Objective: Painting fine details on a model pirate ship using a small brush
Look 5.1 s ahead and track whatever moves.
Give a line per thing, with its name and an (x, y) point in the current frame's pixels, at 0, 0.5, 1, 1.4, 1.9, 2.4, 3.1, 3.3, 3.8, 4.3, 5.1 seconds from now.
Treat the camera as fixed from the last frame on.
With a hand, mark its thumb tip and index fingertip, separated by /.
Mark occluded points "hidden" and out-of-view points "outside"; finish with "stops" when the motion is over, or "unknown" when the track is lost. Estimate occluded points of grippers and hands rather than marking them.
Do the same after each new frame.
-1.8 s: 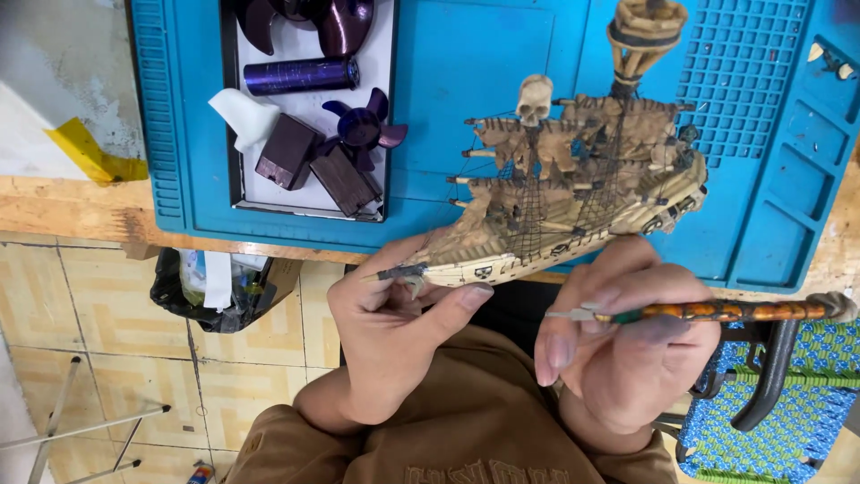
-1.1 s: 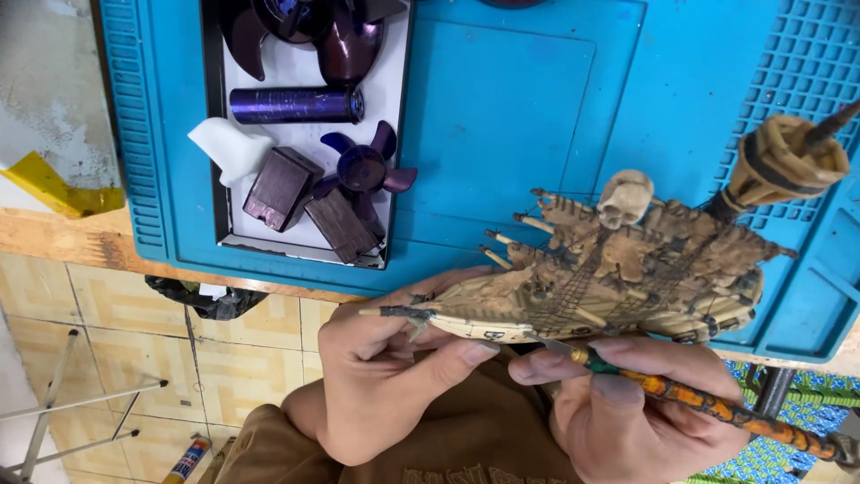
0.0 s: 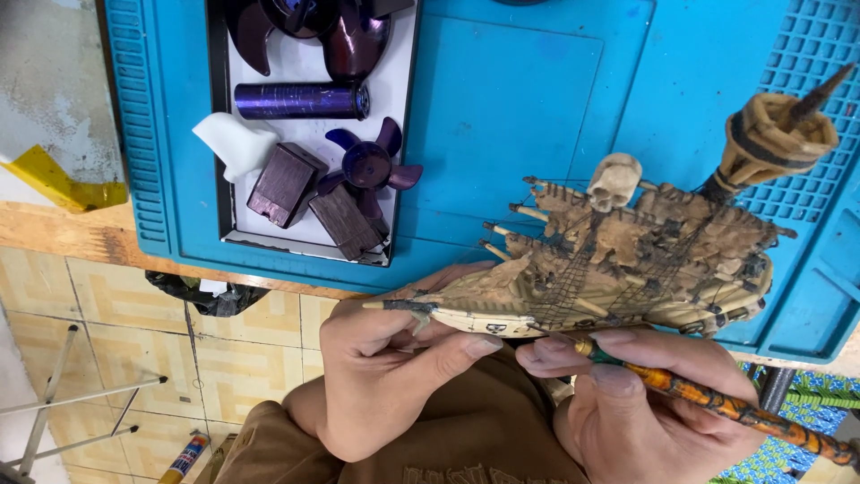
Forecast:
wooden model pirate ship: (611, 263) (609, 259) (607, 258) (606, 259) (605, 259) (607, 258) (606, 259) (605, 258) (594, 243) (587, 246) (600, 247)
fine detail tool with orange patterned handle: (692, 393) (691, 397) (692, 409) (691, 412) (693, 396) (693, 405) (701, 420) (692, 413) (596, 448) (556, 443) (557, 455)
left hand: (487, 342)/(389, 372) (488, 342)/(434, 371) (491, 341)/(457, 358) (490, 344)/(452, 361) (489, 342)/(447, 364) (488, 340)/(456, 355) (493, 342)/(458, 363) (494, 345)/(473, 303) (496, 347)/(459, 288) (501, 359)/(469, 290) (499, 356)/(474, 286)
right hand: (607, 338)/(619, 341) (593, 345)/(614, 347) (591, 346)/(612, 340) (590, 361)/(608, 340) (596, 343)/(608, 343) (581, 349)/(604, 337) (601, 368)/(603, 341) (592, 367)/(600, 338) (560, 401)/(610, 406) (510, 393)/(542, 381) (511, 390)/(540, 395)

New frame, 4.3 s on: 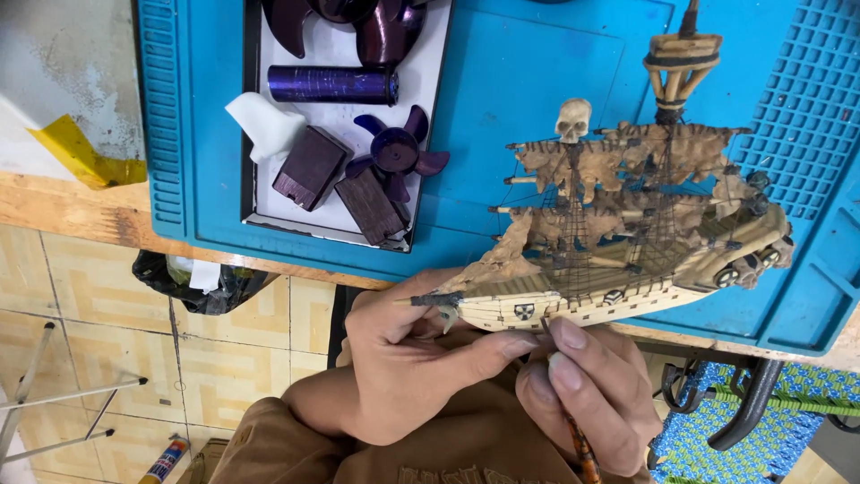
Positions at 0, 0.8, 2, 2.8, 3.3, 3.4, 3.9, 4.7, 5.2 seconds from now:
fine detail tool with orange patterned handle: (575, 428) (578, 438) (548, 444) (548, 444) (542, 443) (550, 439) stops
left hand: (524, 342)/(491, 277) (524, 339)/(496, 273) (516, 344)/(501, 280) (514, 344)/(493, 274) (514, 347)/(495, 292) (512, 346)/(492, 287) (519, 346)/(494, 288) (524, 333)/(510, 313) (519, 333)/(506, 317)
right hand: (526, 380)/(564, 366) (529, 376)/(562, 379) (530, 384)/(547, 384) (515, 377)/(540, 375) (510, 380)/(535, 370) (518, 383)/(542, 374) (514, 387)/(543, 375) (521, 382)/(543, 365) (509, 376)/(536, 366)

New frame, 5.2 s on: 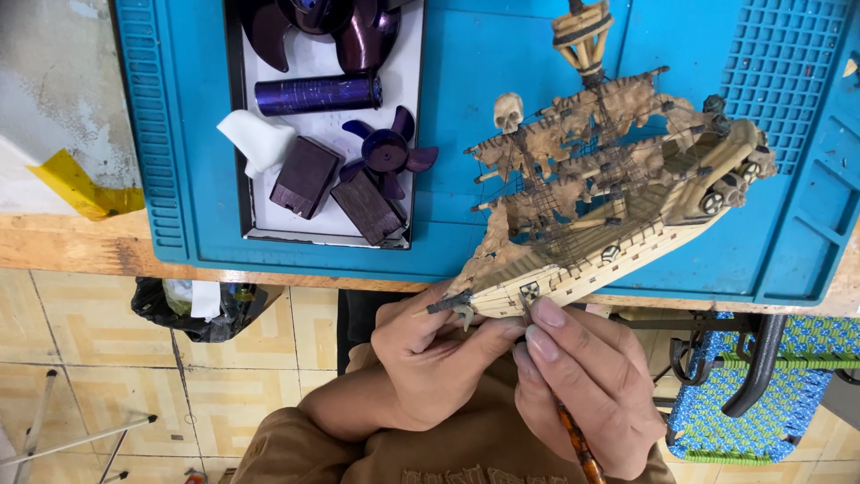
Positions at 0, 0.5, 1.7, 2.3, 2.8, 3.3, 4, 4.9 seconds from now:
wooden model pirate ship: (587, 199) (584, 198) (583, 197) (587, 201) (581, 194) (591, 204) (601, 210) (601, 210)
fine detail tool with orange patterned handle: (564, 415) (570, 412) (570, 415) (591, 409) (574, 411) (620, 414) (594, 409) (576, 416)
left hand: (518, 316)/(504, 303) (522, 318)/(503, 310) (518, 313)/(498, 323) (523, 323)/(494, 276) (523, 321)/(498, 287) (513, 314)/(503, 294) (517, 315)/(501, 310) (517, 319)/(501, 278)
right hand: (513, 358)/(538, 345) (517, 353)/(542, 344) (513, 347)/(539, 343) (541, 365)/(556, 336) (516, 353)/(542, 338) (537, 375)/(556, 349) (534, 363)/(557, 345) (533, 363)/(552, 351)

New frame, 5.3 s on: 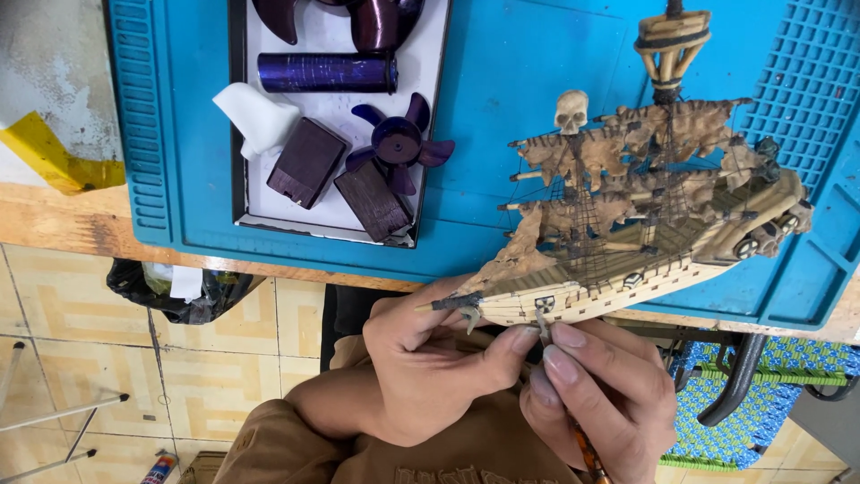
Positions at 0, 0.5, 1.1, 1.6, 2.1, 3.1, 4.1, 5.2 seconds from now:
wooden model pirate ship: (626, 222) (625, 220) (628, 220) (623, 217) (621, 214) (618, 213) (626, 223) (611, 203)
fine detail tool with orange patterned handle: (579, 430) (585, 429) (590, 426) (590, 424) (591, 422) (603, 427) (614, 427) outside
left hand: (530, 328)/(516, 286) (535, 327)/(512, 287) (537, 331)/(505, 277) (535, 328)/(511, 278) (534, 326)/(510, 280) (533, 326)/(510, 295) (533, 332)/(508, 280) (505, 288)/(488, 306)
right hand: (537, 377)/(560, 359) (540, 373)/(558, 350) (553, 382)/(566, 351) (545, 377)/(564, 352) (545, 371)/(566, 354) (546, 377)/(568, 357) (558, 370)/(581, 357) outside

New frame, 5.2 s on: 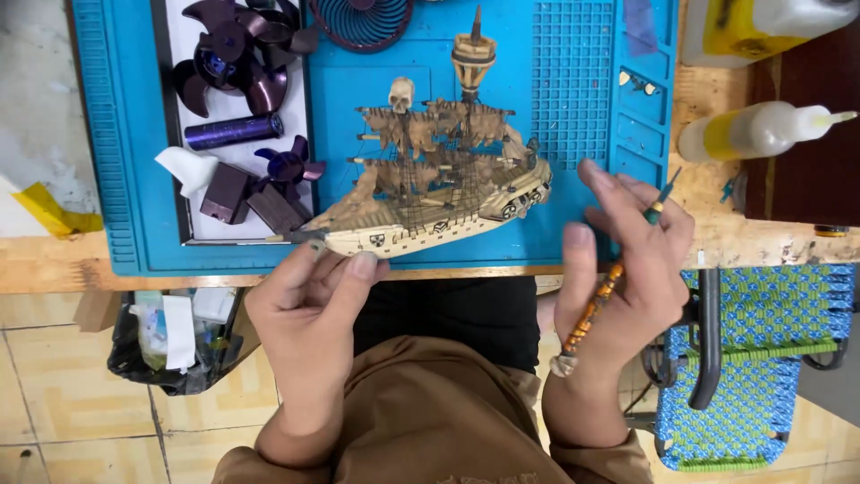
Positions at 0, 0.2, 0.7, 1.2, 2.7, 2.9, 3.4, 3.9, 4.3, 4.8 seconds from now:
wooden model pirate ship: (433, 181) (436, 188) (435, 182) (439, 188) (453, 208) (455, 207) (458, 212) stops
fine detail tool with orange patterned handle: (614, 276) (581, 282) (605, 293) (491, 340) (545, 356) (586, 357) (561, 380) (537, 331) (530, 325) (529, 324)
left hand: (368, 255)/(360, 272) (384, 256)/(322, 306) (382, 258)/(348, 293) (388, 262)/(344, 300) (395, 273)/(312, 307) (396, 272)/(314, 307) (399, 277)/(317, 311) stops
right hand: (580, 218)/(595, 178) (531, 226)/(554, 189) (574, 246)/(586, 208) (436, 337)/(440, 309) (506, 361)/(499, 322) (579, 338)/(595, 307) (515, 337)/(535, 342) (488, 312)/(490, 291) (477, 303)/(483, 285) (478, 309)/(479, 285)

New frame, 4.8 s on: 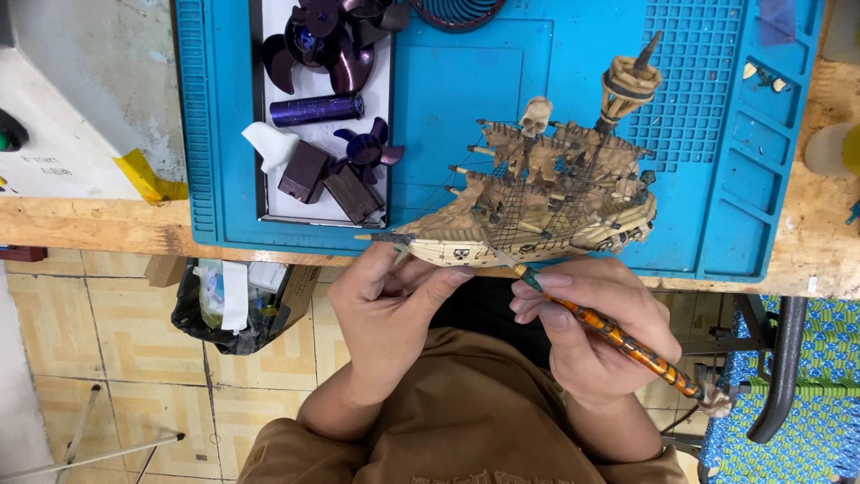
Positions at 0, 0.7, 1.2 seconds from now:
right hand: (552, 309)/(553, 283) (564, 307)/(562, 284) (570, 311)/(567, 295)

